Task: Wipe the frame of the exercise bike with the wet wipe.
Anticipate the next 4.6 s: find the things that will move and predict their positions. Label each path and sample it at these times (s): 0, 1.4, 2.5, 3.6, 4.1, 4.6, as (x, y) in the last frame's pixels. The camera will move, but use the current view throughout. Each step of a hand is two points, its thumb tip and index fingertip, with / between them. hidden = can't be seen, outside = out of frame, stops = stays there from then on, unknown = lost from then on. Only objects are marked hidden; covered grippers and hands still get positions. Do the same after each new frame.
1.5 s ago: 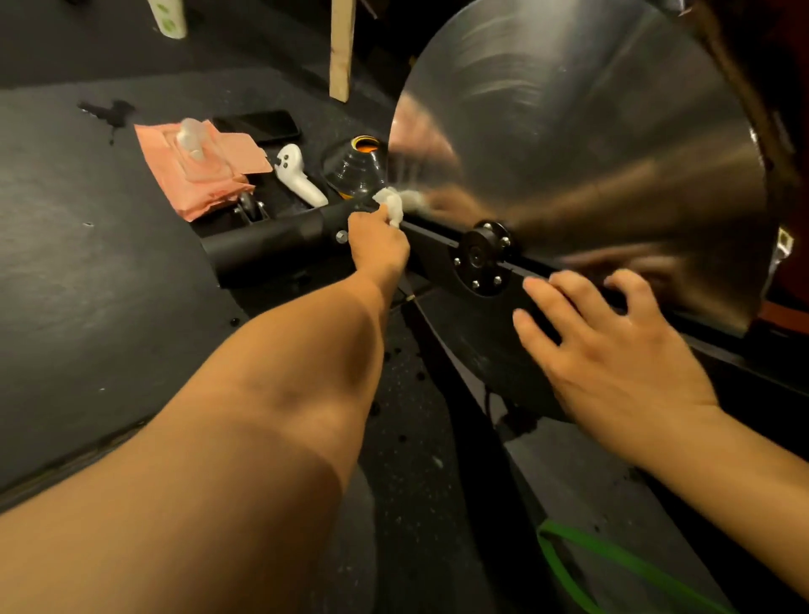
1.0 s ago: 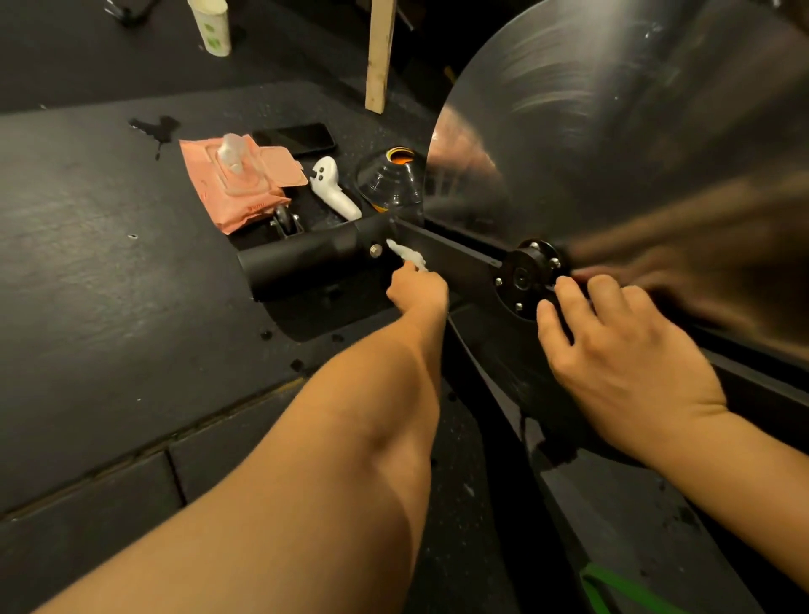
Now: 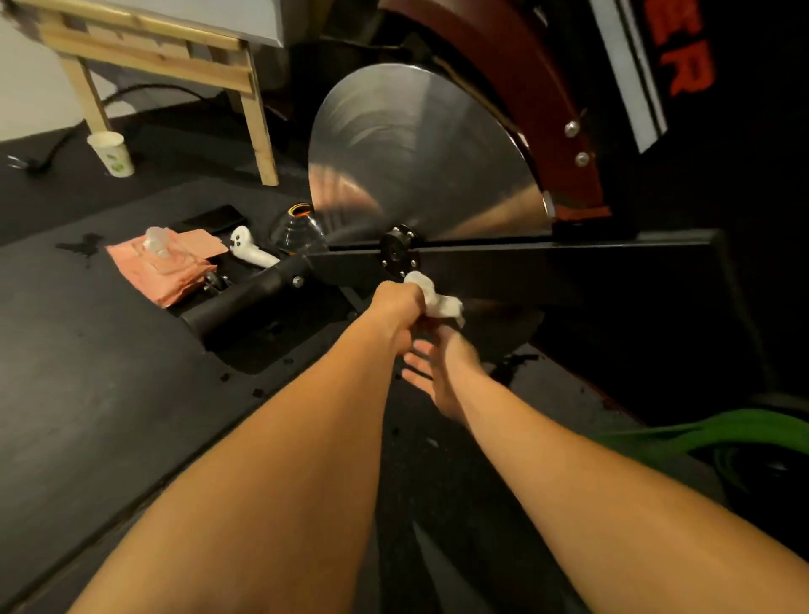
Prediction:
white wet wipe: (434, 297) (643, 266) (535, 295) (586, 318) (506, 307) (561, 331)
left hand: (437, 305)/(428, 300) (468, 275)/(493, 250) (500, 267)/(522, 225) (448, 266)/(506, 243) (419, 301)/(478, 267) (388, 286)/(427, 278)
right hand: (428, 333)/(416, 337) (618, 273)/(627, 260) (545, 308)/(528, 310) (565, 317)/(560, 328) (488, 307)/(511, 300) (546, 328)/(562, 328)

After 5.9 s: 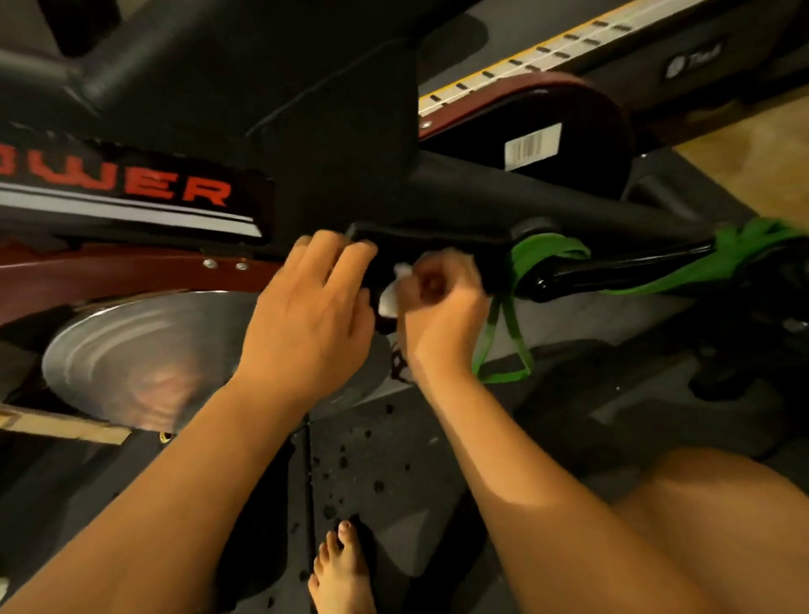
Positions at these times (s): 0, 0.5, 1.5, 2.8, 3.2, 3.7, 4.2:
white wet wipe: (392, 294) (521, 179) (686, 240) (693, 217) (737, 215) (748, 232) (702, 252)
green resistance band: (544, 256) (544, 256) (526, 267) (590, 282) (625, 286) (594, 294) (629, 297)
black bike pedal with crank arm: (752, 310) (752, 310) (752, 310) (752, 310) (752, 310) (732, 337) (710, 361)
left hand: (354, 297)/(359, 253) (424, 308)/(438, 272) (529, 322)/(490, 289) (525, 307)/(516, 297) (547, 236)/(544, 207) (528, 312)/(530, 294) (644, 351)/(622, 304)
right hand: (419, 277)/(418, 274) (484, 208)/(488, 208) (689, 239)/(687, 237) (704, 210)/(710, 195) (744, 210)/(749, 193) (749, 253)/(759, 251) (733, 284)/(717, 287)

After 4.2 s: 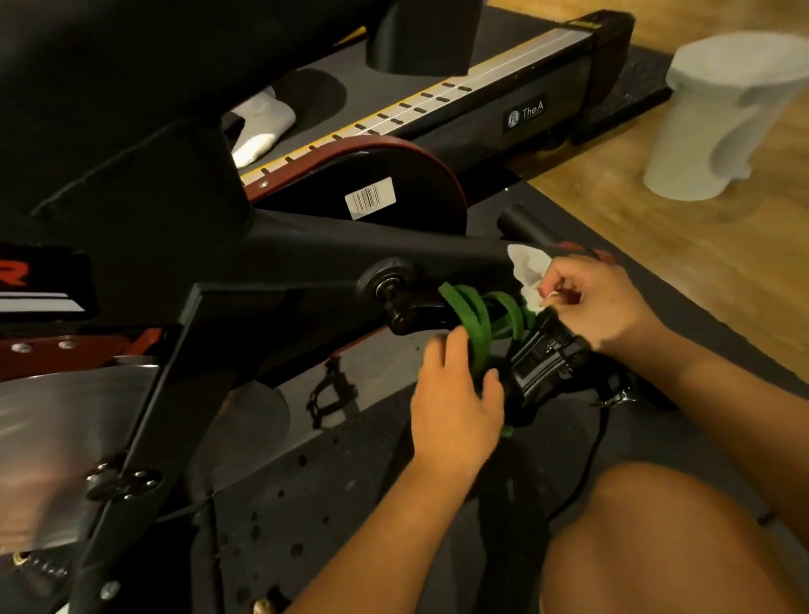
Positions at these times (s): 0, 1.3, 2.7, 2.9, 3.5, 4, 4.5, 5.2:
white wet wipe: (530, 273) (420, 302) (435, 369) (462, 422) (491, 417) (497, 318) (499, 287) (513, 302)
green resistance band: (480, 319) (455, 374) (423, 400) (423, 400) (423, 400) (453, 384) (416, 400) (416, 400)
black bike pedal with crank arm: (550, 365) (472, 428) (442, 445) (438, 462) (450, 450) (476, 439) (432, 454) (432, 454)
left hand: (495, 365)/(473, 327) (445, 391)/(428, 361) (422, 433)/(412, 433) (414, 446)/(415, 448) (413, 443)/(420, 446) (458, 395)/(446, 366) (458, 295)/(474, 241) (502, 275)/(533, 236)
right hand: (556, 297)/(544, 301) (411, 338)/(417, 303) (421, 385)/(436, 371) (442, 423)/(465, 420) (471, 423)/(460, 429) (485, 325)/(485, 325) (476, 304)/(489, 302) (503, 303)/(506, 297)

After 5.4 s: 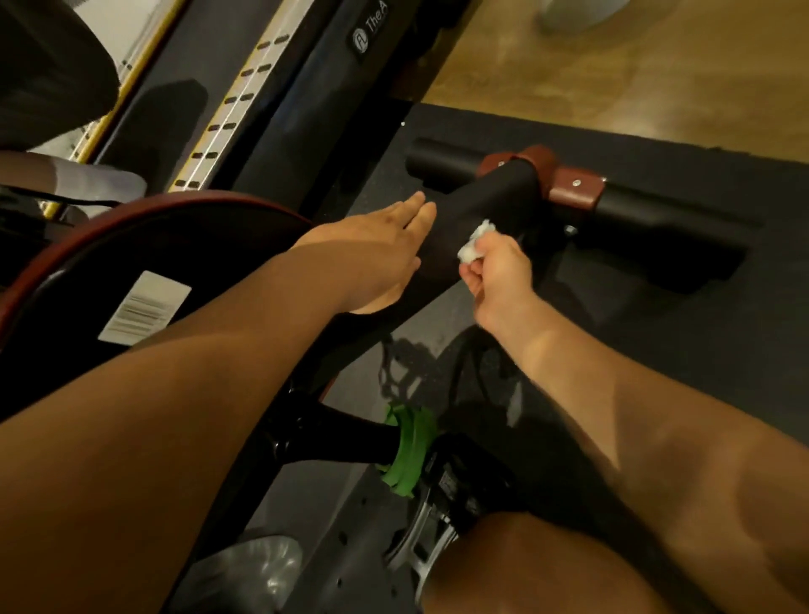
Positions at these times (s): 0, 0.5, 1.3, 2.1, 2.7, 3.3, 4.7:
white wet wipe: (477, 242) (499, 229) (513, 164) (526, 171) (562, 174) (584, 190) (674, 222)
left hand: (417, 252)/(432, 193) (457, 228)/(464, 170) (491, 204)/(497, 155) (492, 202)/(496, 154) (491, 201)/(499, 152) (491, 202)/(499, 153) (500, 204)/(494, 152)
right hand: (470, 241)/(465, 230) (502, 223)/(498, 217) (524, 160)/(517, 166) (546, 138)/(538, 149) (572, 149)/(564, 153) (571, 219)/(592, 172) (664, 263)/(700, 205)

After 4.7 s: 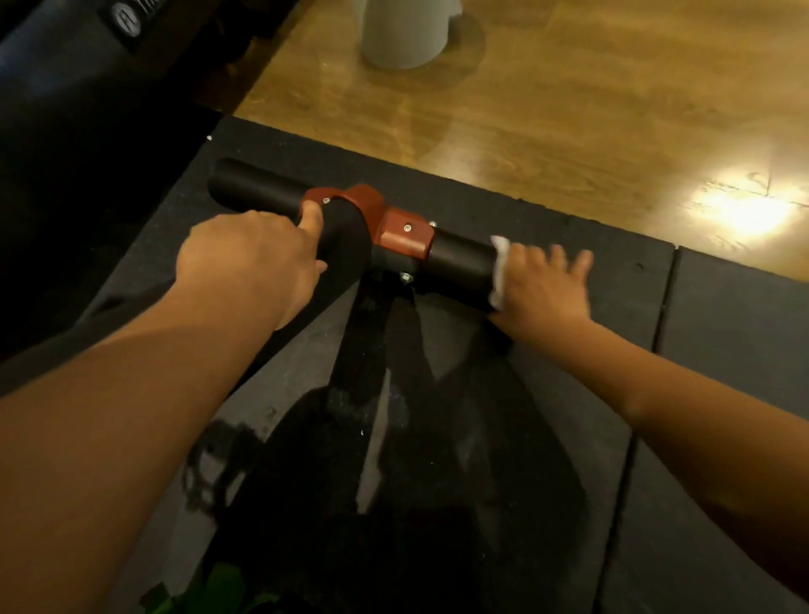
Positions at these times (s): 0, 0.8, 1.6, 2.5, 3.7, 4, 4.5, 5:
white wet wipe: (498, 271) (437, 254) (404, 254) (376, 243) (401, 248) (411, 246) (435, 247) (452, 229)
left hand: (320, 257)/(308, 191) (328, 245)/(309, 185) (326, 239)/(308, 179) (328, 240)/(308, 182) (326, 242)/(299, 189) (338, 259)/(294, 211) (335, 254)/(298, 218) (341, 250)/(297, 213)
right hand: (494, 312)/(517, 256) (410, 275)/(445, 207) (392, 278)/(404, 202) (372, 276)/(393, 243) (404, 282)/(394, 256) (398, 280)/(421, 226) (418, 284)/(446, 203) (427, 268)/(446, 236)

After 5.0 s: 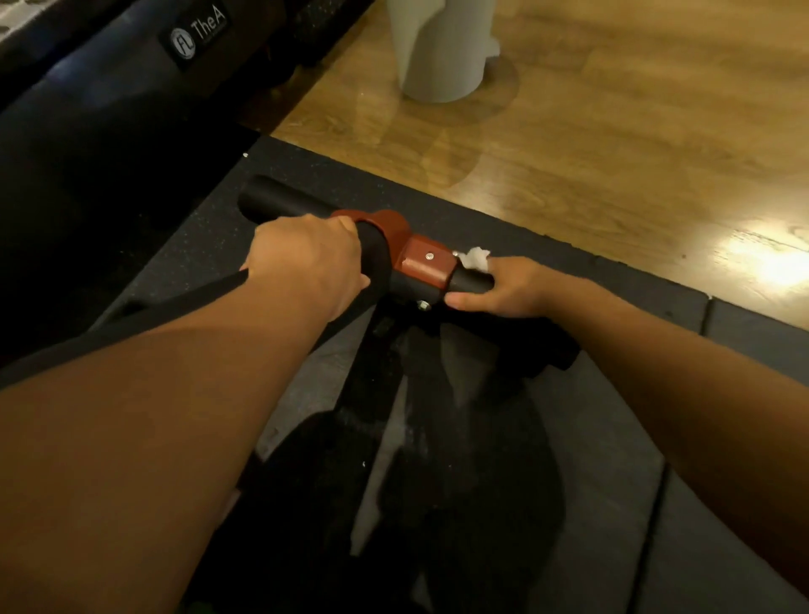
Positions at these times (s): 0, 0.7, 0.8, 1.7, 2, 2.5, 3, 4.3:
white wet wipe: (475, 260) (534, 325) (483, 279) (565, 358) (483, 336) (591, 296) outside outside
left hand: (362, 273)/(322, 233) (362, 273)/(321, 227) (362, 272)/(320, 227) (363, 269)/(321, 226) (364, 267)/(323, 223) (367, 308)/(357, 284) outside outside
right hand: (447, 298)/(469, 267) (544, 364)/(550, 316) (501, 347)/(499, 268) (523, 358)/(531, 313) (455, 323)/(466, 263) (578, 367)/(581, 318) outside outside

